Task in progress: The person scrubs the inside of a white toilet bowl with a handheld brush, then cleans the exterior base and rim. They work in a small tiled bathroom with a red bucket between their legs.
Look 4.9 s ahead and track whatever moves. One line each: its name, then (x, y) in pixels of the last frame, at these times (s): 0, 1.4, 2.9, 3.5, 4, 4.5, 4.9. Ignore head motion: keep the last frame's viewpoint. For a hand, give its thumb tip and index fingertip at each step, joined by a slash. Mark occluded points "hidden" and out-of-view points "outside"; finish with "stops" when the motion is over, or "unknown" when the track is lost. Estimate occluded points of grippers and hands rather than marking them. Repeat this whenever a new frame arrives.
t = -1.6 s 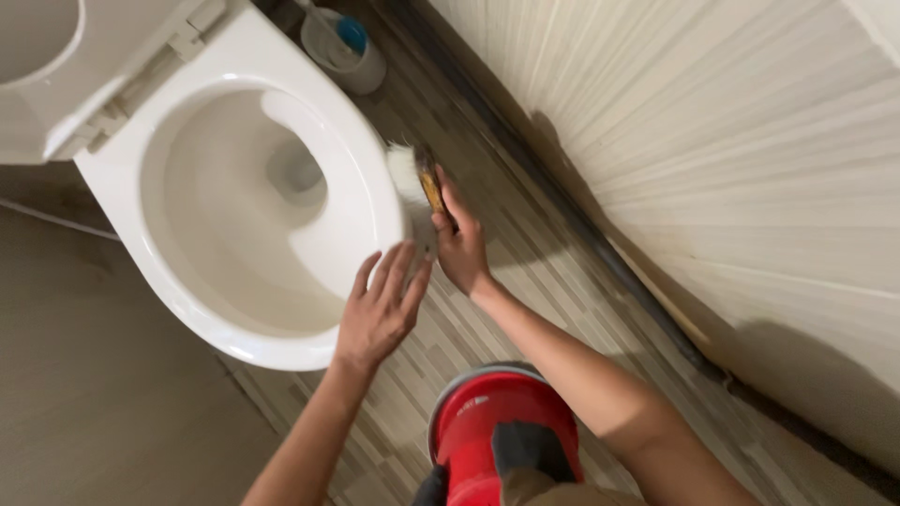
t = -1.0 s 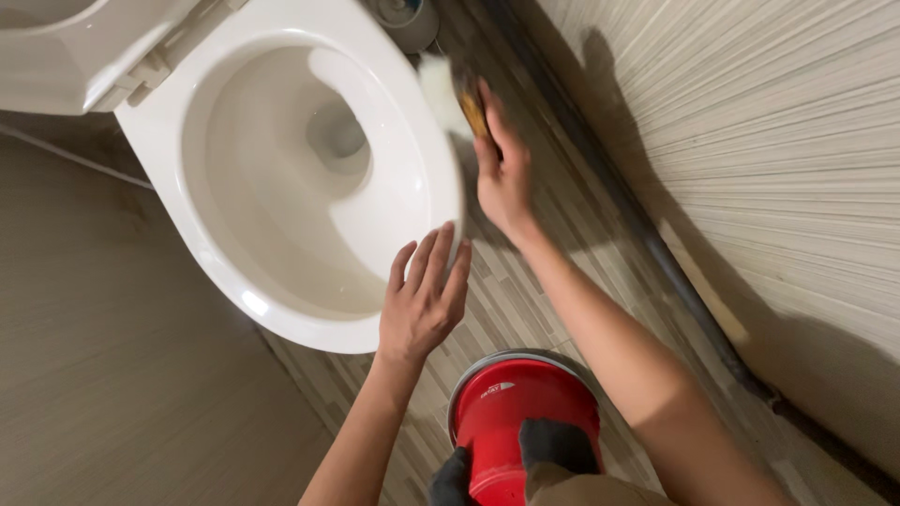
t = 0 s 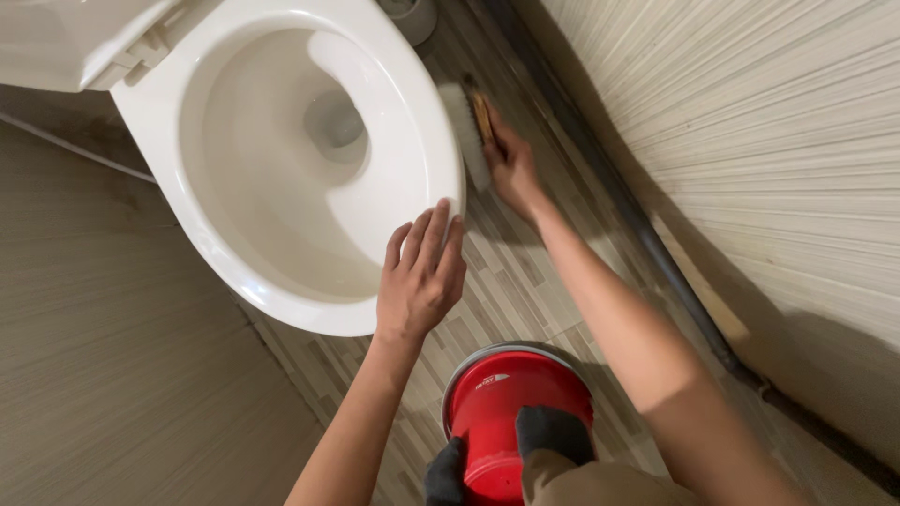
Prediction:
wooden scrub brush with white bristles: (475, 132) (483, 137) (463, 241) (453, 260) (476, 176) (476, 166) (480, 183)
right hand: (486, 143)/(485, 100) (488, 155)/(504, 109) (462, 251)/(474, 214) (453, 272)/(463, 233) (479, 187)/(496, 144) (484, 183)/(503, 130) (489, 214)/(506, 165)

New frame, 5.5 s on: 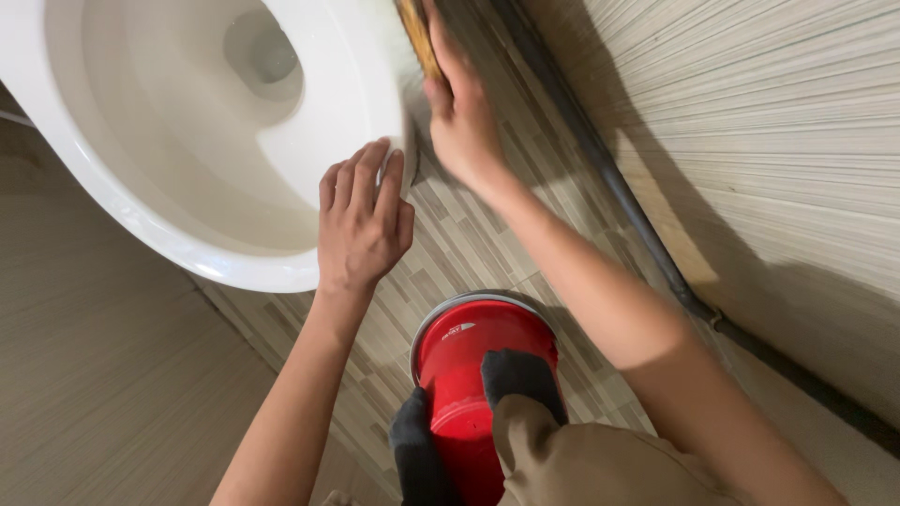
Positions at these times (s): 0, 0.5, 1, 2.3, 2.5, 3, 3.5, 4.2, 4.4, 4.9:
wooden scrub brush with white bristles: (413, 49) (425, 56) (427, 64) (402, 18) (417, 49) (414, 15) (424, 60) (437, 119) (428, 97) (436, 154)
left hand: (393, 196)/(394, 151) (387, 198)/(394, 153) (394, 200)/(388, 143) (403, 211)/(391, 144) (407, 209)/(394, 143) (403, 203)/(396, 146) (400, 199)/(397, 145) stops
right hand: (432, 86)/(441, 22) (437, 89)/(446, 31) (439, 100)/(445, 41) outside (433, 40)/(429, 1) (427, 13)/outside outside (449, 122)/(456, 84) (442, 107)/(458, 59) (443, 168)/(464, 124)

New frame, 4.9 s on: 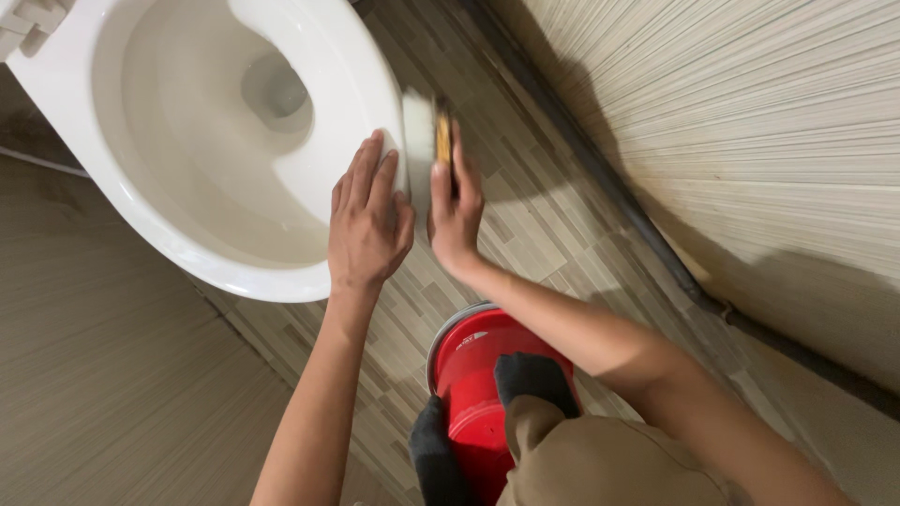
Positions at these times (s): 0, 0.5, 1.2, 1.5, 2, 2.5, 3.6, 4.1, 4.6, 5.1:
wooden scrub brush with white bristles: (432, 157) (438, 189) (439, 148) (427, 201) (432, 177) (432, 122) (436, 225) (392, 304) (371, 302) (325, 301)
left hand: (398, 197)/(389, 153) (401, 199)/(391, 154) (395, 201)/(394, 154) (394, 200)/(392, 154) (397, 204)/(395, 155) (396, 202)/(395, 153) (383, 253)/(392, 219) (318, 450)/(324, 410) (357, 312)/(363, 306) (303, 302)/(284, 298)
right hand: (439, 170)/(457, 129) (443, 191)/(459, 152) (446, 154)/(461, 124) (423, 193)/(427, 165) (439, 162)/(443, 139) (441, 117)/(451, 84) (446, 227)/(467, 195) (407, 300)/(399, 289) (377, 316)/(379, 306) (384, 244)/(384, 224)

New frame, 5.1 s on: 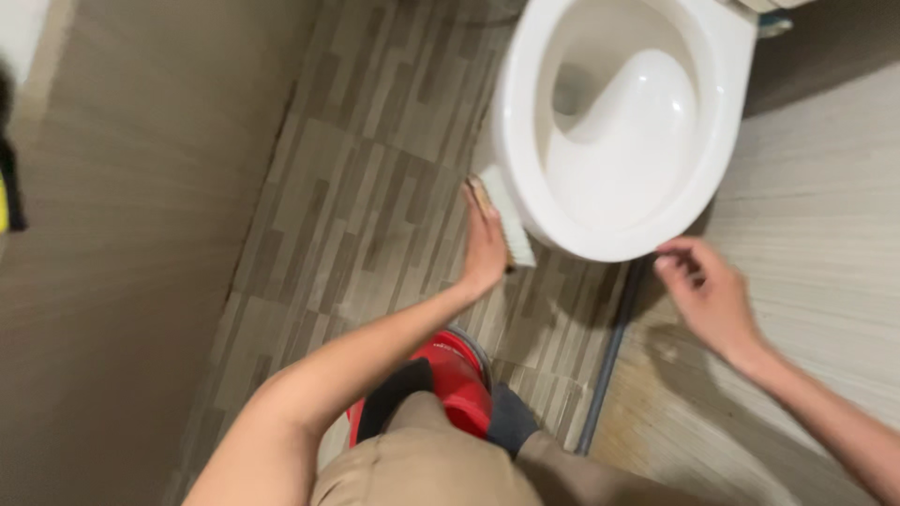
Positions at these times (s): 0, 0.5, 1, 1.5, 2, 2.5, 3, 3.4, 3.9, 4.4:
wooden scrub brush with white bristles: (499, 222) (495, 168) (504, 215) (493, 186) (488, 157) (490, 103) (497, 61) (484, 137) (508, 48) (485, 110)
left hand: (493, 205)/(465, 180) (490, 167)/(467, 137) (494, 207)/(480, 184) (487, 174)/(472, 146) (479, 143)/(472, 118) (481, 92)/(471, 70) (488, 55)/(474, 24) (477, 108)/(477, 93) (498, 39)/(491, 23) (475, 101)/(458, 69)
right hand: (660, 266)/(659, 254) (564, 183)/(563, 193) (564, 180)/(564, 192) (563, 179)/(562, 192) (560, 178)/(562, 192) (557, 180)/(561, 192) (556, 182)/(558, 195) stops

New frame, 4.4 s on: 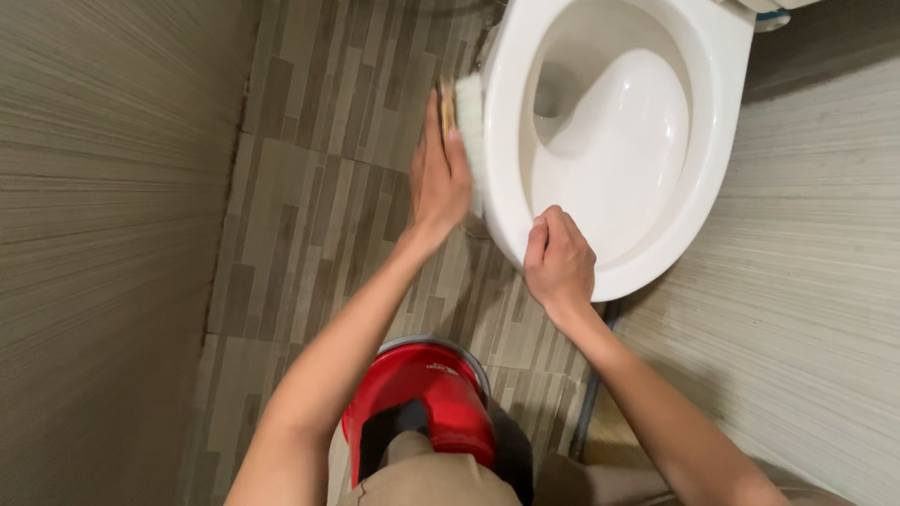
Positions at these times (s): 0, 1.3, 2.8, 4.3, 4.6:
wooden scrub brush with white bristles: (460, 138) (497, 260) (595, 282) (580, 249) (630, 224)
left hand: (449, 129)/(426, 90) (500, 259)/(447, 222) (587, 265)/(608, 245) (590, 263)/(621, 255) (587, 262)/(619, 256)
right hand: (539, 220)/(541, 231) (593, 246)/(582, 260) (616, 291)/(612, 272) (602, 257)/(601, 241) (646, 232)/(653, 218)

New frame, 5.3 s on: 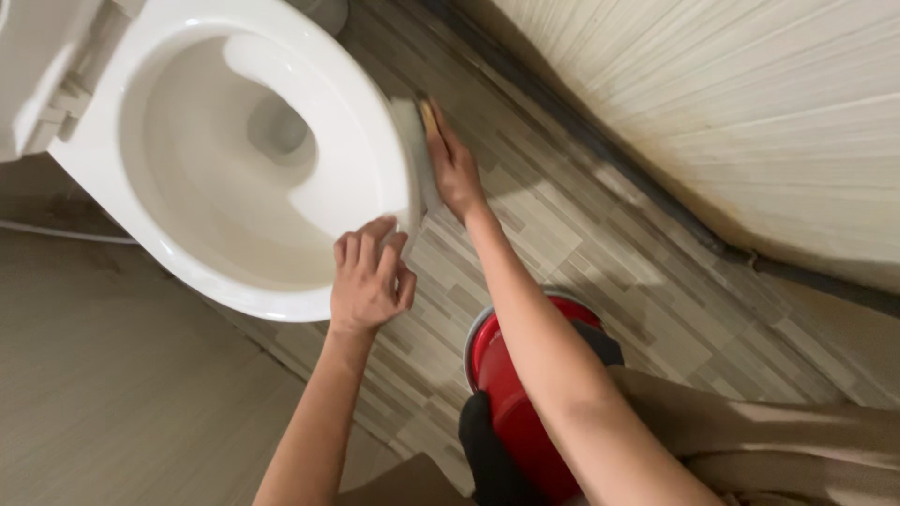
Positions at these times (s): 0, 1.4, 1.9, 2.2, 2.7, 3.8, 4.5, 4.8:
wooden scrub brush with white bristles: (420, 149) (433, 177) (418, 141) (427, 138) (430, 140) (391, 89) (378, 70) (424, 102)
left hand: (397, 266)/(400, 233) (407, 275)/(411, 221) (405, 274)/(409, 223) (406, 272)/(410, 223) (412, 271)/(411, 223) (407, 277)/(408, 229) (415, 274)/(417, 228) (415, 273)/(414, 225)
right hand: (430, 129)/(430, 96) (446, 167)/(449, 134) (429, 127)/(427, 93) (445, 147)/(444, 106) (439, 127)/(437, 94) (396, 88)/(391, 71) (383, 50)/(379, 31) (430, 92)/(425, 66)

